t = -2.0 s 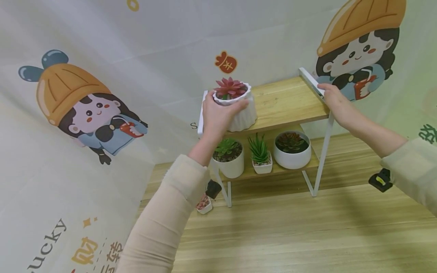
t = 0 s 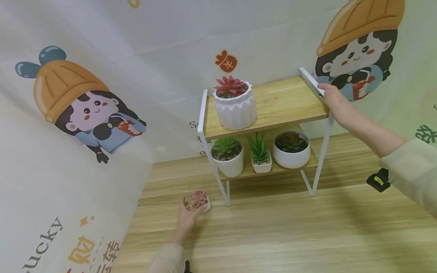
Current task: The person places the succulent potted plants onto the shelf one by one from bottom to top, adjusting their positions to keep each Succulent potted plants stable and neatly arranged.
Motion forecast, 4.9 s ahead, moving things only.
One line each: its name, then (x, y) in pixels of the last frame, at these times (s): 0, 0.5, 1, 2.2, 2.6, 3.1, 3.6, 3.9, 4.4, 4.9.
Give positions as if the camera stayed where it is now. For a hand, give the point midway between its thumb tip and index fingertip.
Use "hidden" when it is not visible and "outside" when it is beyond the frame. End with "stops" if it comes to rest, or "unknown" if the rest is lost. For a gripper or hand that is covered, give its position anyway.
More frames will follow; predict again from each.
pink succulent in small square white pot: (201, 201) (201, 201) (200, 201) (205, 210) (220, 210) (244, 183) (268, 134) (280, 110) (288, 100) (290, 98)
left hand: (191, 195) (193, 201) (194, 199) (200, 206) (214, 205) (236, 180) (257, 137) (269, 113) (276, 105) (278, 103)

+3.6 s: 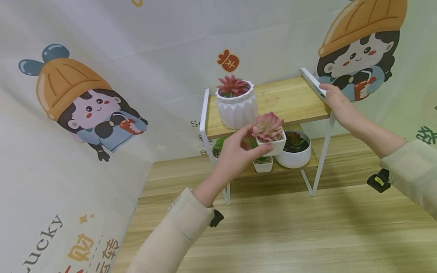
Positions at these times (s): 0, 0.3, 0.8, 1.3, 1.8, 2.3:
pink succulent in small square white pot: (270, 133) (283, 109) (291, 100) (292, 98) stops
left hand: (259, 136) (271, 113) (278, 105) (280, 103) stops

